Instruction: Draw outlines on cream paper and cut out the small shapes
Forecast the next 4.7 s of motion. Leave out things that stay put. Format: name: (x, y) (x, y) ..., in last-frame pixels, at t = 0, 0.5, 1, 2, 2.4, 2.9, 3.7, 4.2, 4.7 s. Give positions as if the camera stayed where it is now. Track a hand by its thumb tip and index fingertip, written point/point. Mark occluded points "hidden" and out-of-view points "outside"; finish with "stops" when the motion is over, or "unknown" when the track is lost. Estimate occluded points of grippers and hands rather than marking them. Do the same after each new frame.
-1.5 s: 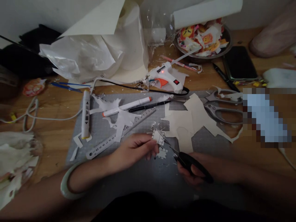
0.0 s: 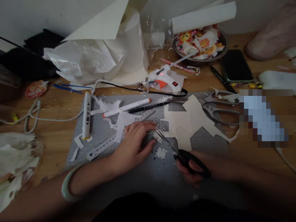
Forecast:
black-handled scissors: (182, 157) (183, 151) (184, 151) (184, 153) (184, 159) stops
small cream paper piece with drawn outlines: (157, 136) (157, 136) (157, 133) (150, 132) (153, 138) (156, 141) (156, 143) (156, 141) (155, 140)
left hand: (152, 140)/(155, 132) (156, 147)/(160, 144) (152, 139)/(160, 134) (151, 133)/(149, 145) (150, 135)/(151, 152) (155, 139)/(154, 157) (157, 141)/(155, 159) (156, 137)/(153, 156) (153, 135)/(145, 150)
right hand: (188, 162)/(190, 171) (191, 156)/(189, 170) (190, 153)/(187, 168) (192, 158)/(190, 171) (189, 168)/(188, 175) (187, 165)/(189, 175) (186, 163)/(189, 174) (187, 162)/(190, 174) (181, 163)/(191, 174)

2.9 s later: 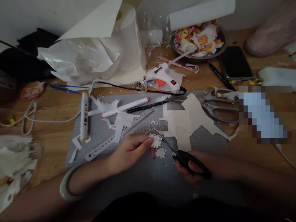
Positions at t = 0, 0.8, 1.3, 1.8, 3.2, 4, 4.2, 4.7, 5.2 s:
left hand: (153, 139)/(153, 157) (155, 141)/(154, 159) (154, 137)/(152, 156) (152, 135)/(144, 150) (151, 139)/(145, 151) (156, 144)/(147, 156) (155, 144)/(146, 156) (152, 141)/(148, 155) (150, 137)/(147, 151)
right hand: (186, 165)/(188, 174) (185, 163)/(188, 173) (185, 161)/(189, 173) (180, 162)/(190, 173) (185, 157)/(191, 169) (183, 160)/(188, 173) stops

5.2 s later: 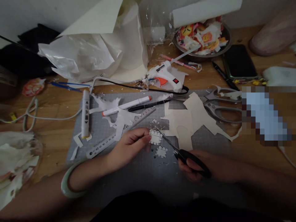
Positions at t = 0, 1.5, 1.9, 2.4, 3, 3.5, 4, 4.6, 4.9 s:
left hand: (152, 136)/(148, 151) (153, 139)/(147, 153) (151, 134)/(147, 148) (149, 131)/(147, 143) (152, 136)/(148, 148) (157, 144)/(152, 156) (155, 140)/(153, 153) (151, 135)/(148, 147) (154, 139)/(150, 150)

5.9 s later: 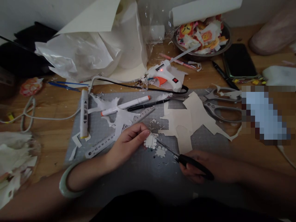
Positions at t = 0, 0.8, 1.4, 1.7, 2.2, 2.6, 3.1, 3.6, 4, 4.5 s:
small cream paper piece with drawn outlines: (151, 141) (159, 142) (158, 142) (157, 142) (158, 145) (158, 145) (152, 142) (151, 138) (152, 138) (153, 140)
left hand: (149, 131)/(145, 141) (157, 144)/(153, 156) (155, 143)/(148, 156) (153, 141)/(146, 155) (154, 143)/(143, 155) (153, 140)/(146, 155) (149, 132)/(145, 148) (155, 140)/(148, 152) stops
right hand: (178, 164)/(192, 175) (180, 159)/(192, 171) (184, 161)/(194, 172) (183, 160)/(196, 171) (183, 166)/(197, 173) (180, 162)/(194, 174) (179, 164)/(194, 173) (180, 161)/(192, 174) (188, 161)/(198, 171) (190, 158)/(195, 173)

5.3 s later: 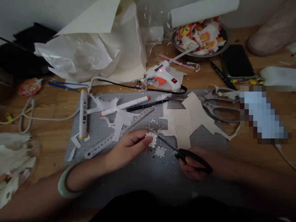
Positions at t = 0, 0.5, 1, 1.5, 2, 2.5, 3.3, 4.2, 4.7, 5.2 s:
small cream paper piece with drawn outlines: (151, 139) (151, 138) (151, 139) (149, 138) (147, 139) (149, 138) (154, 145) (154, 145) (156, 147) (157, 148)
left hand: (153, 137)/(146, 153) (151, 134)/(145, 149) (151, 135)/(145, 152) (149, 133)/(145, 148) (148, 132)/(145, 146) (149, 133)/(145, 149) (156, 144)/(149, 159) (155, 144)/(147, 160) (159, 144)/(148, 162) (160, 145)/(151, 163)
right hand: (183, 158)/(193, 169) (180, 159)/(194, 169) (181, 159)/(194, 170) (178, 158)/(193, 171) (179, 165)/(192, 174) (180, 160)/(194, 171) (182, 164)/(196, 172) (182, 169)/(196, 174) (184, 164)/(195, 174) (177, 163)/(190, 177)

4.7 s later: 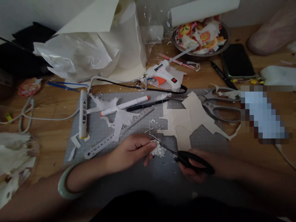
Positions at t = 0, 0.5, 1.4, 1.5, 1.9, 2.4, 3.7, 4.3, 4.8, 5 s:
small cream paper piece with drawn outlines: (156, 147) (157, 148) (158, 148) (158, 148) (157, 147) (155, 146) (148, 141) (149, 141) (155, 141) (156, 142)
left hand: (159, 143)/(148, 162) (160, 145)/(151, 163) (159, 147)/(153, 163) (159, 146)/(154, 162) (157, 144)/(151, 161) (153, 140)/(147, 158) (149, 132)/(141, 146) (149, 132)/(143, 147) (153, 140)/(146, 156) (155, 141)/(150, 156)
right hand: (184, 164)/(195, 174) (177, 163)/(190, 177) (177, 165)/(186, 178) (177, 164)/(186, 178) (177, 164)/(189, 178) (177, 161)/(189, 175) (178, 161)/(190, 177) (179, 162)/(189, 177) (182, 158)/(191, 172) (181, 158)/(190, 173)

